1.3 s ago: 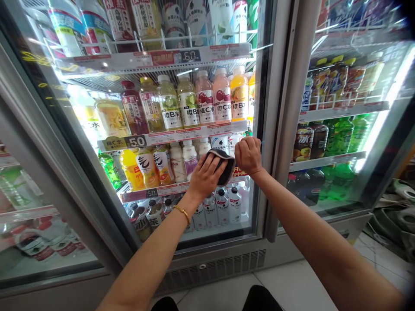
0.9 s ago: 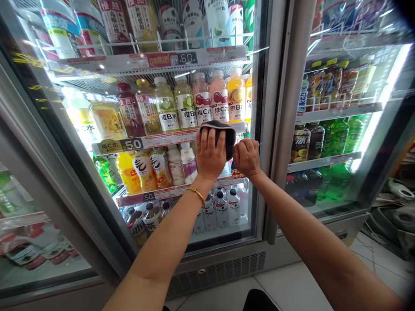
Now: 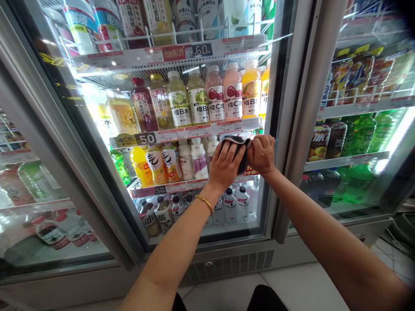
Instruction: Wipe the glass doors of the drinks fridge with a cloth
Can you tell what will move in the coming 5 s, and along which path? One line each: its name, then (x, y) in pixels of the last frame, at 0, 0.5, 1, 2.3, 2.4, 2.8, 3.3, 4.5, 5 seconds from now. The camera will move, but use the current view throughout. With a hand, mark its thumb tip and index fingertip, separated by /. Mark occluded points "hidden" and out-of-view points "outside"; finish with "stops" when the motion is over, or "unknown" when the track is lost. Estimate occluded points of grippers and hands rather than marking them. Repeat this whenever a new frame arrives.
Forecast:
dark grey cloth with white edging: (234, 151) (217, 138) (225, 162) (256, 140) (253, 146) (251, 132) (245, 162) (204, 146) (223, 145)
left hand: (238, 161)/(244, 147) (224, 143)/(220, 128) (228, 166)/(231, 153) (263, 147)/(266, 133) (255, 156)/(262, 142) (259, 138)/(255, 126) (245, 168)/(253, 157) (209, 151)/(209, 139) (227, 152)/(231, 140)
right hand: (248, 146)/(248, 149) (248, 145)/(247, 148) (255, 148)/(256, 151) (265, 142)/(266, 146) (263, 144)/(265, 147) (264, 142)/(265, 146) (261, 145)/(260, 148) (237, 145)/(237, 148) (239, 144)/(239, 146)

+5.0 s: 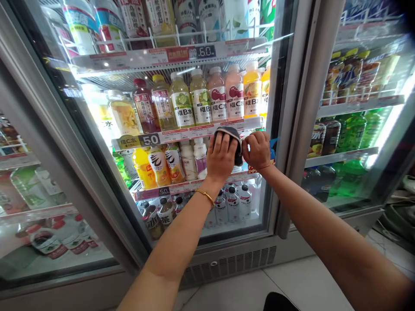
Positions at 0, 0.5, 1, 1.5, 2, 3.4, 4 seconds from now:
dark grey cloth with white edging: (228, 143) (223, 164) (198, 153) (208, 147) (198, 172) (186, 170) (176, 155)
left hand: (233, 150)/(236, 138) (229, 169)/(232, 159) (205, 159)/(205, 148) (212, 152)/(214, 142) (204, 177)/(206, 168) (193, 174)/(192, 165) (183, 163)/(183, 152)
right hand: (243, 142)/(243, 145) (240, 145)/(242, 148) (230, 148)/(231, 150) (225, 149)/(224, 151) (220, 154)/(222, 156) (221, 154)/(223, 157) (218, 154)/(219, 157)

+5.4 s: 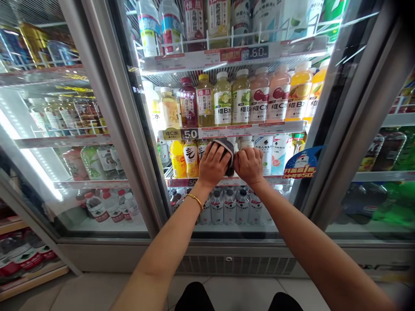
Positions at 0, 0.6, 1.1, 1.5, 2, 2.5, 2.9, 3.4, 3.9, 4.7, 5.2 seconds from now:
dark grey cloth with white edging: (221, 154) (220, 171) (195, 161) (217, 157) (190, 176) (176, 152) (186, 179) (174, 156) (191, 172) (185, 181) (166, 168)
left hand: (225, 161)/(229, 152) (225, 177)/(228, 170) (201, 166)/(199, 157) (222, 164)/(226, 155) (194, 180)/(194, 171) (181, 158)/(181, 148) (190, 183)/(191, 175) (178, 161)/(176, 151) (194, 178)/(198, 171) (187, 184)/(189, 177) (171, 169)/(167, 160)
right hand: (235, 156)/(237, 159) (234, 157)/(237, 160) (233, 157)/(236, 161) (234, 157)/(237, 160) (203, 160)/(207, 163) (204, 161)/(207, 163) (203, 162)/(207, 164) (203, 162)/(208, 164) (204, 163)/(208, 165) (194, 167)/(199, 170) (194, 168)/(197, 168)

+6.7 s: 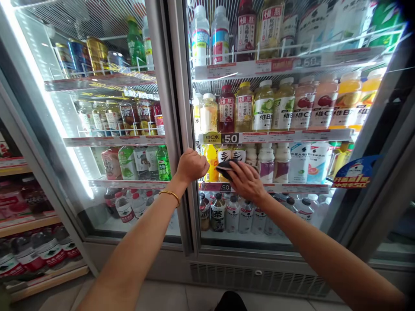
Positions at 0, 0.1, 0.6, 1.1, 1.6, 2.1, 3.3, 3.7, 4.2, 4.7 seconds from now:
dark grey cloth with white edging: (232, 169) (245, 147) (228, 166) (223, 145) (248, 145) (231, 168) (266, 141) (273, 167) (253, 150) (279, 136)
left hand: (205, 159)/(202, 165) (206, 159)/(202, 165) (207, 159)/(202, 163) (206, 158)/(202, 163) (206, 157)/(202, 164) (206, 156)/(202, 162) (241, 156)/(237, 160) stops
right hand: (229, 178)/(224, 167) (236, 159)/(238, 144) (224, 178)/(216, 168) (215, 155)/(213, 140) (238, 156)/(240, 140) (230, 180)/(222, 172) (254, 152)/(258, 137) (266, 178)/(260, 169) (246, 163)/(245, 149) (268, 147)/(271, 134)

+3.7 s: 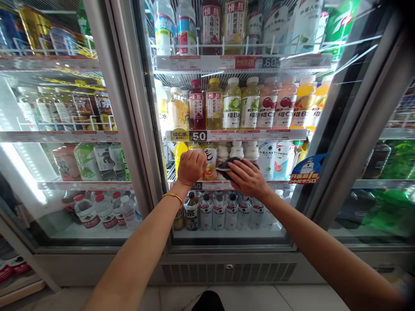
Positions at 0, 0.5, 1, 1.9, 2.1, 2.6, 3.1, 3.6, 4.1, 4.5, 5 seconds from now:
dark grey cloth with white edging: (235, 168) (215, 152) (239, 138) (239, 146) (245, 162) (256, 143) (266, 165) (244, 160) (280, 140) (270, 169) (266, 156)
left hand: (205, 158)/(203, 161) (204, 157)/(201, 162) (205, 159)/(203, 162) (227, 157)/(224, 160) (227, 158)/(223, 161) (230, 160)/(226, 163) (229, 161)/(225, 163) (230, 161)/(226, 164) (245, 160)/(241, 161) (247, 169)/(245, 170) (247, 170)/(244, 172)
right hand: (229, 179)/(223, 170) (209, 164)/(207, 151) (230, 149)/(232, 135) (233, 154)/(234, 142) (238, 175)/(235, 165) (247, 152)/(250, 139) (260, 174)/(257, 165) (238, 172)/(235, 160) (269, 151)/(274, 137) (263, 179)/(260, 170) (258, 165)/(260, 153)

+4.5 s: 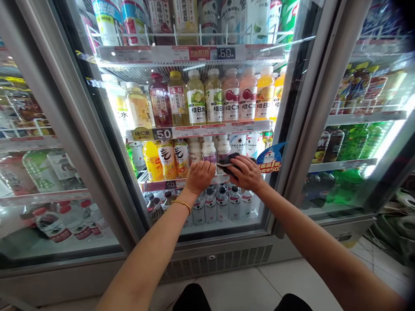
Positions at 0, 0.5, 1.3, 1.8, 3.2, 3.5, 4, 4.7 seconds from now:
dark grey cloth with white edging: (235, 164) (228, 152) (227, 154) (250, 144) (265, 153) (250, 145) (266, 142) (269, 141)
left hand: (213, 166)/(211, 167) (213, 167)/(211, 169) (213, 167)/(211, 168) (213, 167)/(211, 169) (234, 155)/(233, 155) stops
right hand: (230, 174)/(226, 165) (222, 161)/(222, 149) (222, 164)/(221, 153) (242, 153)/(245, 141) (258, 159)/(260, 149) (242, 153)/(245, 141) (258, 149)/(262, 138) (261, 147)/(265, 137)

